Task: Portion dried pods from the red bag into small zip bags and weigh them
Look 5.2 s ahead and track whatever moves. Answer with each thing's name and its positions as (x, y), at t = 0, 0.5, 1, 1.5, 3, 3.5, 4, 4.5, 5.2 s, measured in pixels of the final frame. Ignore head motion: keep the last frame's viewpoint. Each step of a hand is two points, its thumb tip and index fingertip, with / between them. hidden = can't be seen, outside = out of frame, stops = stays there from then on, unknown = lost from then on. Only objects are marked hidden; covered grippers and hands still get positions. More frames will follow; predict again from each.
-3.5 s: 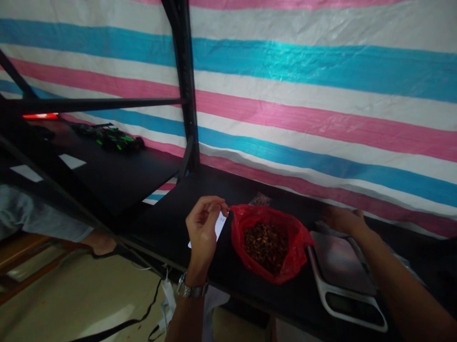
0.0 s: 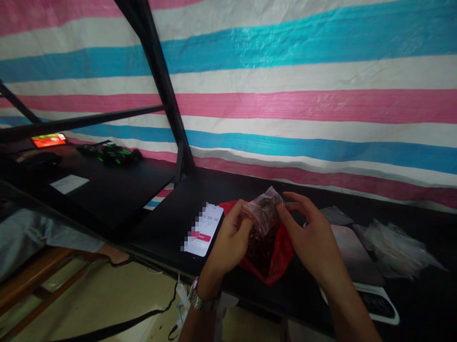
small clear zip bag: (264, 210) (256, 218) (252, 222) (258, 221) (260, 214) (263, 209) (260, 216) (253, 222) (256, 213)
left hand: (253, 217)/(257, 218) (252, 209)/(260, 203) (249, 204)/(254, 207) (255, 207)/(262, 210) (260, 215)/(270, 206) (257, 216)/(261, 207) (254, 215)/(257, 210) (251, 205)/(252, 208) (248, 210)/(251, 206)
right hand: (277, 204)/(280, 193) (266, 217)/(265, 209) (274, 212)/(268, 208) (269, 217)/(267, 223) (270, 215)/(268, 219) (276, 211)/(273, 212) (284, 208)/(282, 211) (271, 211)/(268, 213) (273, 216)/(271, 213)

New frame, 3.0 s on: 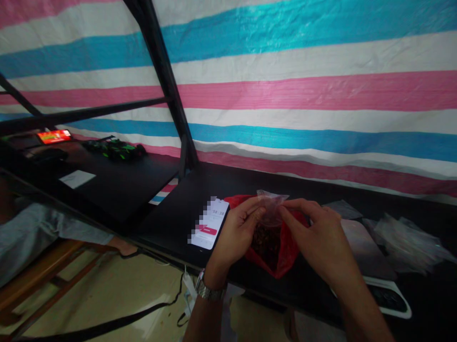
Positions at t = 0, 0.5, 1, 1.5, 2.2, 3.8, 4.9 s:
red plastic bag of dried pods: (268, 242) (268, 242) (268, 242) (268, 242) (268, 242) (263, 230) (277, 233)
left hand: (268, 208)/(277, 199) (265, 209)/(269, 200) (261, 208)/(264, 203) (258, 198)/(260, 201) (255, 203)/(258, 199) (238, 205)/(230, 192) (270, 215)/(265, 207)
right hand: (278, 208)/(275, 212) (284, 204)/(281, 205) (293, 200)/(290, 204) (280, 203)/(276, 206) (281, 209)/(278, 206) unknown

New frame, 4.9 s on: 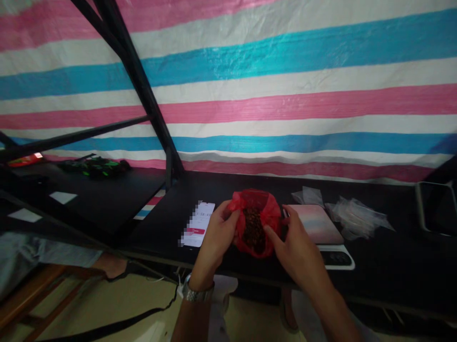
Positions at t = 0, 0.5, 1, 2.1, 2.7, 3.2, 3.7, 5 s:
left hand: (244, 208)/(242, 204) (231, 196)/(232, 190) (226, 236)/(212, 216) (269, 298)/(277, 281) (264, 283)/(270, 271) (264, 289)/(271, 277) (260, 295)/(267, 281) (264, 303)/(272, 290)
right hand: (271, 223)/(282, 207) (284, 204)/(280, 194) (323, 238)/(315, 229) (338, 263)/(329, 253) (337, 261)/(327, 254) (353, 267)/(339, 256) (352, 269)/(337, 255) (349, 277)/(339, 257)

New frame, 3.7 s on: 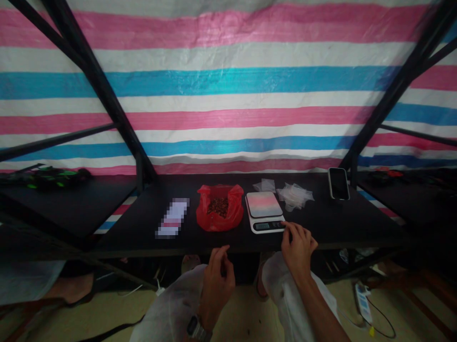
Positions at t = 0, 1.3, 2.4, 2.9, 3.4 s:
small clear zip bag: hidden hidden (299, 175) (254, 229) (246, 216)
left hand: (224, 258)/(229, 247) (227, 262)/(232, 251) (226, 260)/(231, 249) (260, 231)/(252, 215) (244, 227)/(251, 205)
right hand: (287, 229)/(280, 223) (285, 234)/(281, 224) (291, 176)/(292, 174) (250, 220)/(254, 225) (247, 204)/(247, 207)

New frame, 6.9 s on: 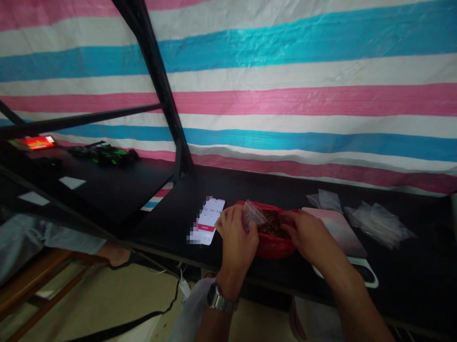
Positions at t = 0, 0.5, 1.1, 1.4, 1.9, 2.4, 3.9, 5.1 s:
small clear zip bag: (253, 214) (247, 216) (256, 215) (263, 218) (256, 221) (237, 218) (251, 221) (238, 218)
small clear scoop cup: (274, 222) (267, 219) (277, 213) (274, 215) (263, 206) (269, 221) (259, 207) (264, 211)
left hand: (246, 222)/(249, 211) (245, 223)/(248, 214) (258, 221)/(252, 200) (261, 224)/(262, 205) (260, 223)/(259, 206) (244, 212)/(238, 207) (257, 223)/(257, 207) (248, 213)/(241, 204)
right hand: (283, 223)/(277, 218) (260, 220)/(258, 214) (281, 206)/(279, 208) (274, 205)/(276, 206) (263, 214)/(261, 200) (268, 216)/(267, 217) (260, 212)/(258, 202) (268, 203)/(267, 207)

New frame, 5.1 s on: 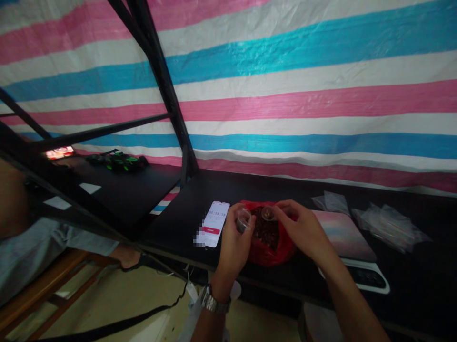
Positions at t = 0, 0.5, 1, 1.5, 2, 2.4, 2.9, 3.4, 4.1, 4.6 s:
small clear zip bag: (243, 220) (249, 220) (253, 235) (255, 229) (253, 227) (242, 227) (246, 226) (250, 227) (256, 226) (335, 218)
small clear scoop cup: (268, 214) (266, 203) (268, 211) (271, 217) (260, 211) (270, 223) (270, 215) (258, 211) hidden hidden
left hand: (252, 215)/(246, 207) (257, 216)/(251, 208) (263, 233)/(258, 231) (263, 229)/(257, 222) (267, 224)/(262, 219) (253, 222)/(248, 221) (256, 223)/(251, 221) (261, 224)/(256, 218) (266, 231)/(252, 213) (289, 233)/(274, 203)
right hand: (271, 206)/(271, 209) (265, 209)/(267, 201) (267, 232)/(268, 234) (276, 210)/(276, 212) (263, 216)/(262, 205) (265, 222)/(266, 220) (273, 208)/(274, 207) (260, 216)/(259, 203) (265, 231)/(263, 230) (349, 206)/(345, 208)

